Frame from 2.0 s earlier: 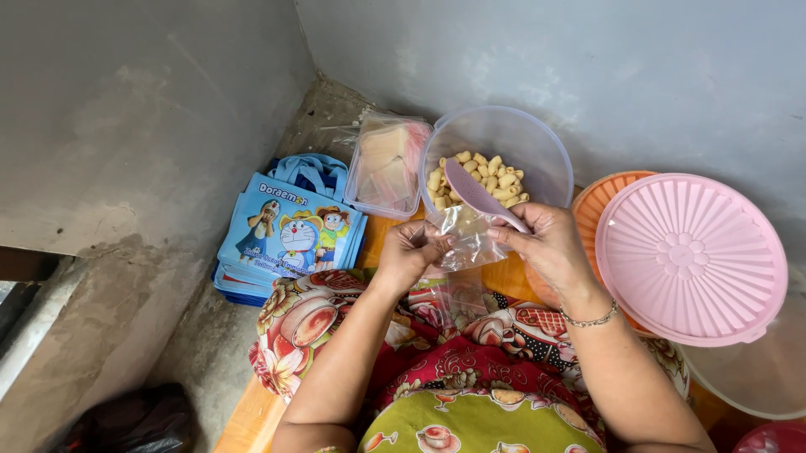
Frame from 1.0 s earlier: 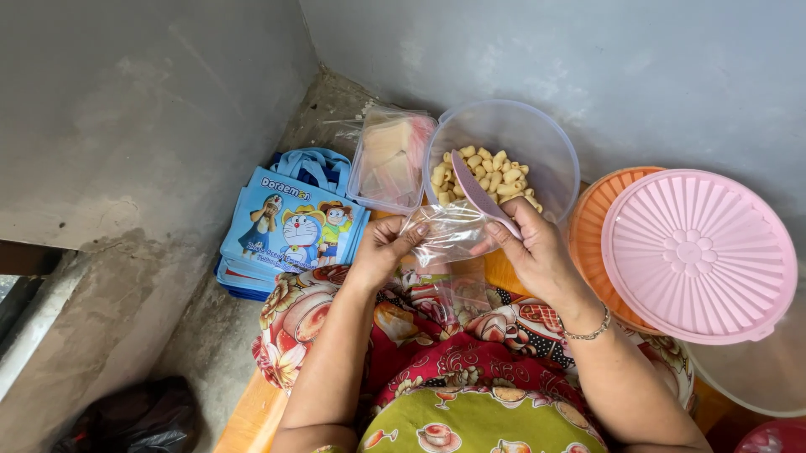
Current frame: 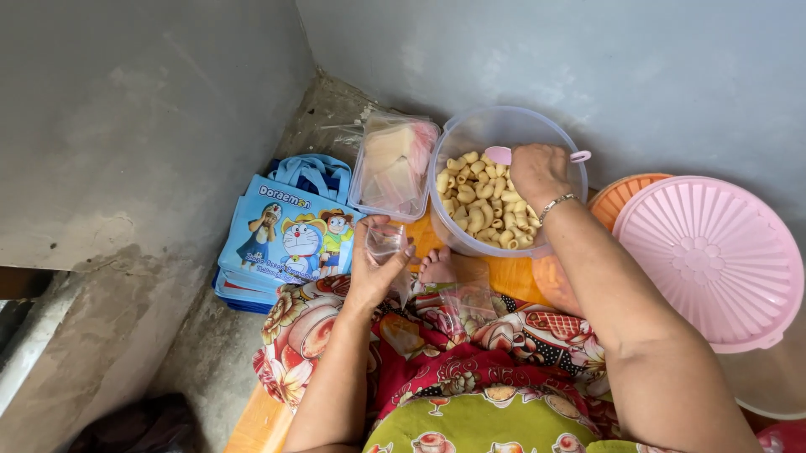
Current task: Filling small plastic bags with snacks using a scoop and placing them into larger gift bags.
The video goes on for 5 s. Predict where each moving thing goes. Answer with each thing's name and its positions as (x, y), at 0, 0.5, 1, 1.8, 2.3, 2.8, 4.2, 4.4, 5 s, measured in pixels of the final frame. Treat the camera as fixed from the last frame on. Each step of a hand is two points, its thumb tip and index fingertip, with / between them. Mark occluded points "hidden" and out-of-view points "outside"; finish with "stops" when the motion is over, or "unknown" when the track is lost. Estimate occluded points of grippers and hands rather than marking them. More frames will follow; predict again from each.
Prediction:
pink plastic scoop: (506, 156) (491, 178) (501, 198) (562, 139) (558, 148) (564, 115) (585, 184) (575, 199) (565, 239)
small clear plastic bag: (387, 249) (392, 247) (399, 244) (488, 173) (514, 188) (506, 179) (540, 203) (544, 228) (546, 259)
left hand: (411, 248)/(391, 220) (425, 273)/(404, 229) (426, 256)/(388, 220) (516, 182)/(483, 122) (540, 196)/(504, 164) (534, 191)/(508, 159) (528, 215)/(514, 163) (567, 248)/(550, 199) (562, 266)/(574, 225)
right hand: (519, 158)/(518, 167) (502, 181)/(492, 186) (494, 196)/(481, 196) (583, 139)/(567, 139) (575, 150)/(570, 155) (577, 143)/(580, 126) (604, 206)/(588, 196) (591, 217)/(582, 210) (569, 249)/(562, 243)

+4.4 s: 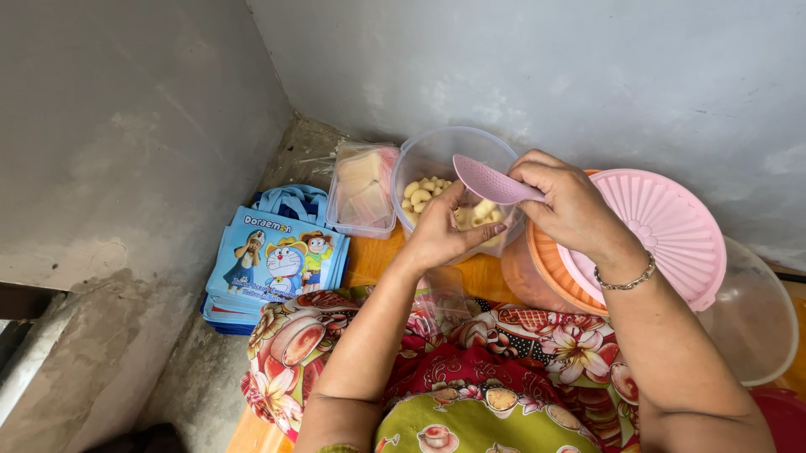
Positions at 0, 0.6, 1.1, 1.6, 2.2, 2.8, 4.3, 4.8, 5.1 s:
pink plastic scoop: (499, 186) (494, 219) (482, 197) (474, 156) (449, 185) (450, 208) (479, 129) (469, 133) (456, 162)
small clear plastic bag: (480, 215) (484, 240) (464, 216) (410, 204) (360, 220) (379, 231) (458, 182) (455, 181) (458, 192)
left hand: (502, 229)/(484, 191) (500, 246)/(505, 210) (494, 252)/(448, 177) (443, 212)/(405, 180) (394, 229)/(357, 199) (410, 237)/(377, 205) (481, 184)/(447, 156) (474, 185)/(443, 157) (475, 192)/(447, 169)
right hand: (515, 200)/(505, 194) (497, 227)/(492, 223) (498, 215)/(491, 206) (469, 170)/(482, 163) (454, 180)/(455, 186) (454, 209)/(450, 210) (491, 135)/(494, 136) (449, 162)/(469, 149) (455, 188)/(469, 176)

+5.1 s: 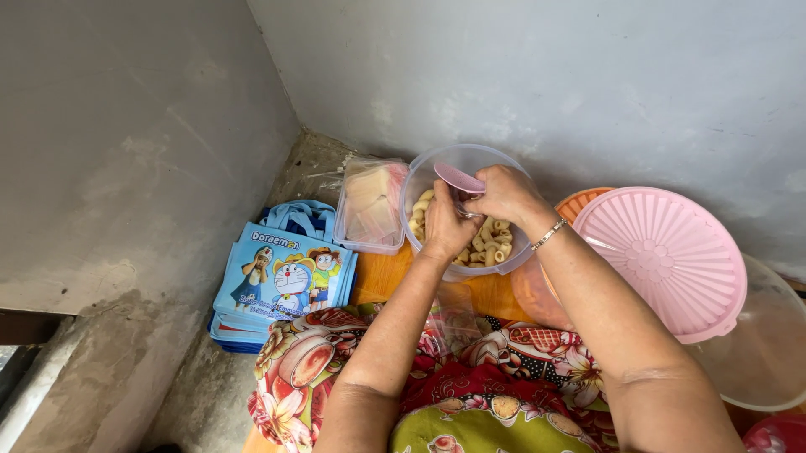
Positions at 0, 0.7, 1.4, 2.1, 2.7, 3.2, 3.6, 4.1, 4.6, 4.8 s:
pink plastic scoop: (463, 181) (473, 151) (451, 225) (484, 168) (501, 139) (461, 215) (460, 230) (467, 196) (466, 156) (463, 162)
small clear plastic bag: (466, 211) (433, 204) (372, 224) (418, 209) (467, 199) (393, 208) (387, 216) (397, 222) (434, 227) (441, 226)
left hand: (483, 212)/(454, 189) (461, 213)/(446, 194) (392, 215)/(363, 198) (435, 224)/(405, 183) (486, 216)/(461, 177) (421, 205)/(398, 184) (412, 200)/(399, 194) (403, 190)/(401, 195) (457, 201)/(439, 200) (463, 194)/(450, 190)
right hand: (463, 209)/(477, 196) (454, 164)/(469, 170) (464, 223)/(461, 224) (498, 168)/(493, 168) (500, 160)/(507, 127) (468, 207)/(472, 215) (468, 223)/(464, 225) (475, 191)/(470, 194) (480, 151)/(469, 155) (476, 160)/(465, 157)

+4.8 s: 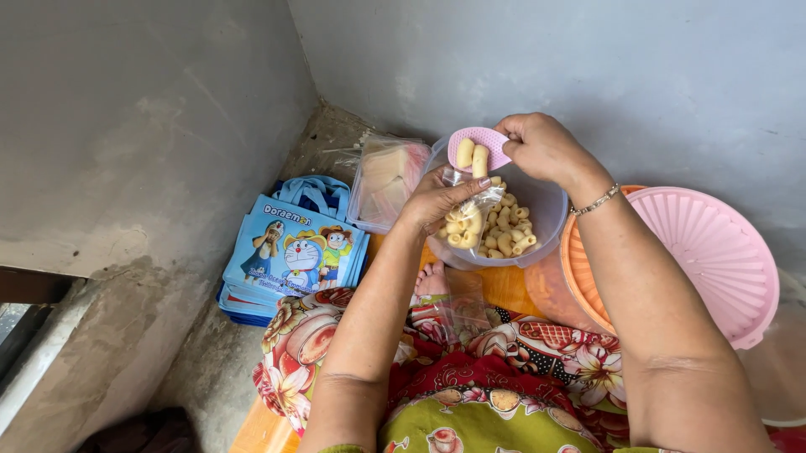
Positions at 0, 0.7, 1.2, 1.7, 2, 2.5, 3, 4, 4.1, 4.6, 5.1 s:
pink plastic scoop: (492, 147) (519, 172) (528, 152) (522, 163) (528, 153) (472, 220) (490, 200) (480, 209) (479, 194) (512, 182) (519, 142)
small clear plastic bag: (466, 214) (469, 204) (472, 203) (464, 200) (473, 201) (437, 200) (426, 203) (421, 211) (425, 210) (435, 207) (483, 202)
left hand: (493, 181)/(478, 176) (495, 173)/(487, 175) (505, 198)/(479, 174) (492, 203)/(477, 182) (503, 199)/(476, 174) (473, 200)/(455, 169) (456, 203)/(440, 170) (450, 210)/(434, 181) (453, 212)/(437, 182) (467, 211)/(449, 179) (510, 215)/(498, 179)
right hand: (507, 146)/(495, 142) (531, 168)/(529, 177) (538, 155)/(531, 147) (538, 168)/(529, 161) (546, 153)/(539, 142) (488, 206)/(485, 211) (497, 190)/(489, 195) (488, 201)/(483, 201) (489, 191)/(483, 191) (526, 175)/(518, 175) (539, 143)/(525, 129)

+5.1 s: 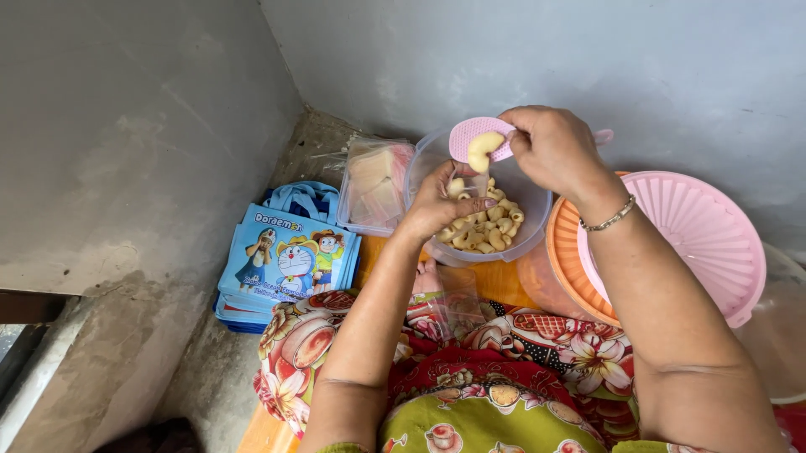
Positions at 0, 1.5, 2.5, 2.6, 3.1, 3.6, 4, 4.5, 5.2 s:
pink plastic scoop: (495, 138) (500, 172) (501, 193) (505, 197) (505, 217) (498, 231) (506, 221) (520, 205) (508, 237)
small clear plastic bag: (463, 199) (479, 214) (471, 218) (470, 219) (473, 232) (477, 251) (475, 246) (476, 240) (471, 253)
left hand: (490, 210)/(477, 175) (489, 196)/(495, 190) (480, 227)/(479, 204) (482, 235)/(478, 208) (475, 224)/(473, 206) (479, 243)/(485, 217) (479, 225)/(471, 221) (492, 241)/(485, 215) (477, 264)/(471, 239)
right hand: (514, 138)/(500, 125) (501, 196)/(493, 180) (488, 216)/(483, 186) (494, 211)/(488, 188) (501, 220)/(488, 207) (500, 234)/(494, 234) (495, 226)/(499, 219) (493, 216)/(508, 225) (489, 239)/(496, 242)

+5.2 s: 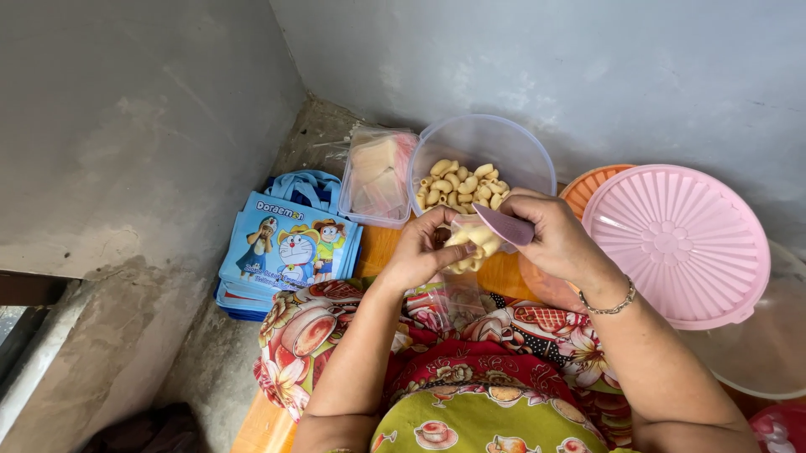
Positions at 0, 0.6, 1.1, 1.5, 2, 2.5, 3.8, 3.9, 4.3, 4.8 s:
pink plastic scoop: (509, 226) (500, 230) (517, 230) (514, 232) (507, 229) (496, 236) (496, 244) (496, 244) (510, 237) (517, 236)
small clear plastic bag: (471, 243) (469, 253) (469, 253) (473, 256) (476, 260) (478, 270) (474, 271) (475, 270) (470, 259) (469, 267)
left hand: (477, 254)/(471, 229) (477, 232)/(475, 225) (475, 229)/(472, 231) (482, 234)/(477, 236) (481, 236)/(478, 242) (489, 240)/(484, 249) (480, 248)/(476, 242) (488, 253)/(481, 248) (473, 239)/(468, 237) (474, 247)/(466, 242)
right hand: (490, 229)/(497, 232) (495, 229)/(496, 231) (489, 234)/(502, 237) (488, 242)/(500, 239) (487, 246)/(494, 237) (488, 247)/(497, 245) (491, 257)/(492, 252) (490, 257)/(495, 253) (496, 248)/(505, 247) (496, 252)/(505, 248)

